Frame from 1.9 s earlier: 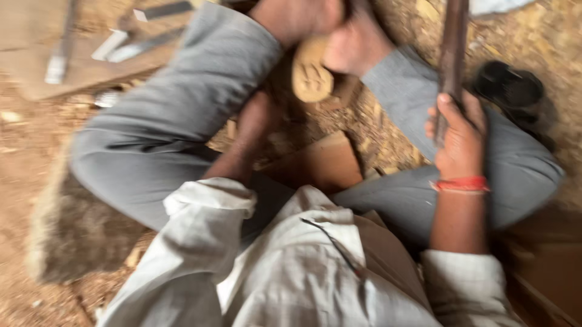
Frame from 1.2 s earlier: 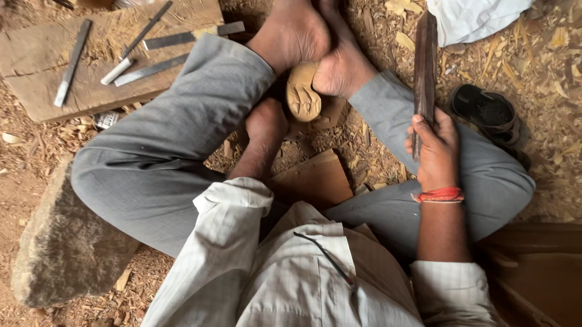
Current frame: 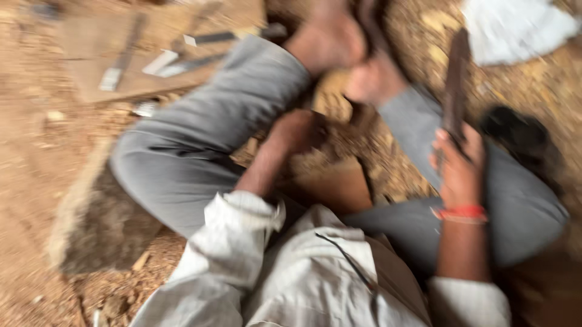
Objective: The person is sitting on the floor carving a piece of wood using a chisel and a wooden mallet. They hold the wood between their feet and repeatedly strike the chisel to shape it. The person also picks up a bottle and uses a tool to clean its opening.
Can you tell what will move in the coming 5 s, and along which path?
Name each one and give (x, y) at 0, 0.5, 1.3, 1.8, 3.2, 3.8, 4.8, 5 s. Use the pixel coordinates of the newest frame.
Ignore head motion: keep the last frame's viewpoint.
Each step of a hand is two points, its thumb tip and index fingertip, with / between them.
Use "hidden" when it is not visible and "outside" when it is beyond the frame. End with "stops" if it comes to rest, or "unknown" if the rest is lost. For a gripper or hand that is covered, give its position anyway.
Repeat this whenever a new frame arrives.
dark wooden mallet stick: (455, 95) (447, 104) (452, 95) (432, 73) (409, 74) (414, 75) (390, 73) (384, 76)
wide flat steel chisel: (193, 64) hidden hidden (327, 62) (334, 68) (332, 72) stops
left hand: (322, 139)/(319, 133) (231, 55)/(220, 44) (196, 62)/(187, 45) (326, 68)/(321, 62) (327, 70)/(326, 60) (331, 67)/(326, 59) stops
right hand: (437, 131)/(448, 120) (437, 140)/(448, 127) (436, 135)/(449, 121) (422, 140)/(452, 101) (402, 120)/(431, 75) (406, 122)/(439, 76) (396, 113)/(412, 65) (394, 118)/(410, 70)

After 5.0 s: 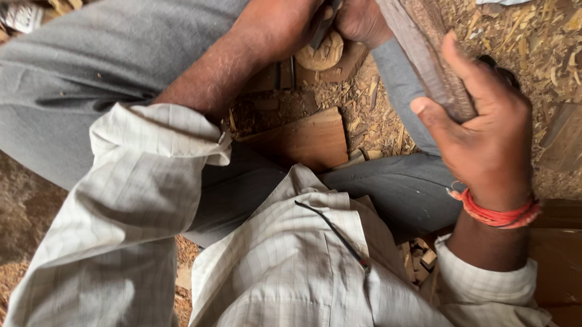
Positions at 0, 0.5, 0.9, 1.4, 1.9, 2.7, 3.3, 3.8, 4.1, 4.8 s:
dark wooden mallet stick: (420, 44) (453, 46) (420, 49) (456, 57) (450, 60) (409, 62) (390, 66) (417, 72) (411, 65) (515, 91)
wide flat steel chisel: (325, 25) (325, 26) (326, 27) (325, 24) (323, 26) (331, 21) (333, 40) (334, 40) (318, 43) (277, 41)
left hand: (325, 13)/(321, 6) (321, 14)/(319, 7) (317, 22)/(317, 7) (317, 32)/(318, 9) (318, 29)/(322, 7) (317, 35)/(327, 7) (300, 56)/(320, 27) (296, 62)/(320, 31) (303, 58)/(315, 32) (282, 36)/(276, 34)
right hand: (422, 100)/(461, 40) (436, 89)/(490, 31) (430, 114)/(468, 55) (436, 122)/(489, 66) (428, 122)/(472, 73) (400, 127)/(449, 78) (384, 138)/(432, 91) (389, 144)/(444, 106) (390, 138)/(436, 102) (457, 138)/(480, 86)

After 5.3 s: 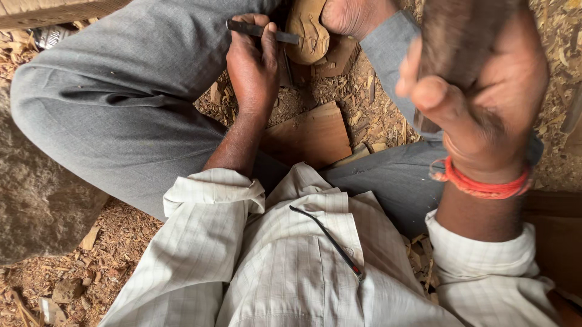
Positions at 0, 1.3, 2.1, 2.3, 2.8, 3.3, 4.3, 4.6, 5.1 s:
dark wooden mallet stick: (464, 41) (332, 24) (318, 30) (326, 34) (321, 30) (323, 30) (334, 60) (336, 70) (416, 46)
wide flat steel chisel: (263, 32) hidden hidden hidden hidden hidden hidden hidden (277, 52)
left hand: (269, 25)/(263, 20) (284, 26)/(275, 23) (296, 39)/(287, 36) (293, 32)/(283, 28) (293, 41)/(285, 37) (299, 50)/(292, 53) (300, 60)/(290, 34) (299, 73)/(293, 53) (289, 48)/(295, 41)
right hand: (427, 99)/(445, 33) (371, 64)/(371, 29) (359, 65)/(351, 16) (374, 73)/(375, 19) (373, 77)/(367, 12) (373, 71)/(359, 21) (364, 81)/(365, 41) (366, 87)/(372, 49) (404, 80)/(449, 31)

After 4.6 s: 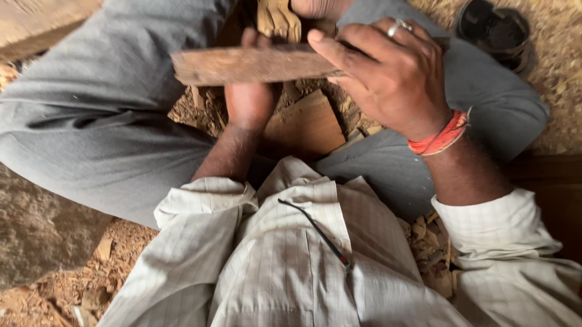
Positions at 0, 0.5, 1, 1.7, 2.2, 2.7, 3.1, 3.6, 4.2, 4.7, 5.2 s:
dark wooden mallet stick: (296, 64) (381, 25) (281, 50) outside (443, 12) (437, 11) (427, 20) (428, 9) (426, 7) (340, 130) (319, 142)
wide flat steel chisel: hidden (241, 50) (264, 60) (288, 70) (207, 42) (91, 0) outside stops
narrow dark steel gouge: hidden hidden hidden hidden (247, 71) (247, 71) (247, 75) (246, 81) (246, 87) (280, 81) (284, 74)
left hand: (277, 67)/(268, 48) (257, 45)/(260, 37) (273, 69)/(267, 51) (290, 71)/(288, 57) outside (69, 14)/(59, 6) (251, 66)/(246, 70) (259, 82)/(244, 81) (261, 80)/(254, 82) (289, 100)/(300, 72) (293, 92)/(296, 73)
right hand: (334, 76)/(325, 37) (375, 63)/(411, 4) (351, 84)/(373, 32) (384, 65)/(412, 10) (448, 29)/(438, 33) (439, 29)/(429, 32) (426, 35)/(419, 33) (426, 29)/(419, 27) (415, 28)/(415, 19) (357, 89)/(368, 79) (332, 103)/(345, 97)

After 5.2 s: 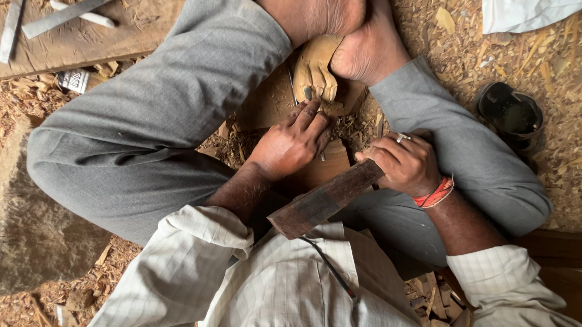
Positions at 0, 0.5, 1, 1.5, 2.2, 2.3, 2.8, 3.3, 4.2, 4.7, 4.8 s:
dark wooden mallet stick: (341, 191) (345, 181) (346, 189) (348, 196) (345, 175) (344, 176) (347, 182) (347, 192) (342, 186) (347, 170) (342, 188)
narrow dark steel gouge: (315, 123) (315, 123) (316, 127) (313, 122) (313, 122) (312, 121) (311, 123) (311, 122) (313, 123) (299, 119) (292, 113)
left hand: (322, 140)/(326, 123) (320, 137)/(326, 121) (323, 139)/(335, 116) (320, 136)/(329, 115) (316, 133)/(328, 111) (315, 133)/(329, 110) (307, 140)/(328, 113) (314, 139)/(326, 117) (308, 142)/(321, 123) (301, 124)/(319, 101) (292, 121)/(313, 97)
right hand: (357, 156)/(371, 154) (367, 146)/(381, 150) (367, 148)/(383, 154) (366, 150)/(380, 152) (365, 152)/(376, 147) (364, 150)/(375, 147) (366, 155)/(378, 153) (366, 153)/(381, 154) (368, 163)/(378, 154) (368, 160)/(380, 154) (363, 166)/(376, 159)

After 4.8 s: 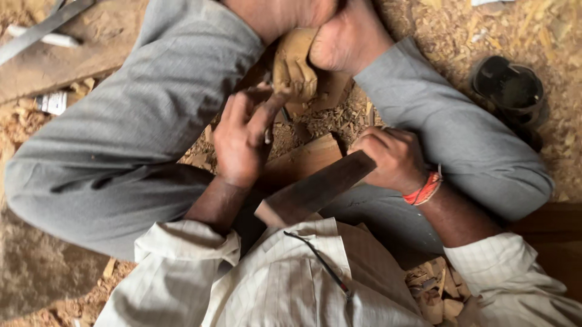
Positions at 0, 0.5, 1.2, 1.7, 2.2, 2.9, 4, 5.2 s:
dark wooden mallet stick: (329, 183) (328, 181) (328, 132) (424, 90) (419, 90) (418, 92) (406, 87) (288, 118)
narrow dark steel gouge: (267, 114) (287, 121) (265, 108) (272, 92) (280, 77) hidden hidden hidden
thin steel chisel: (264, 88) (264, 88) (264, 88) (264, 88) (264, 88) hidden (238, 99) hidden
left hand: (269, 122)/(286, 95) (291, 132)/(307, 102) (267, 115)/(278, 89) (299, 59)/(292, 54) (281, 97)/(278, 73) (279, 123)/(264, 125) (268, 98)/(265, 92) (280, 103)/(269, 106)
right hand: (347, 158)/(359, 150) (348, 155)/(357, 151) (353, 144)/(368, 139) (378, 141)/(392, 134) (380, 142)/(389, 123) (382, 143)/(389, 130) (371, 145)/(383, 137) (310, 125)/(269, 106)

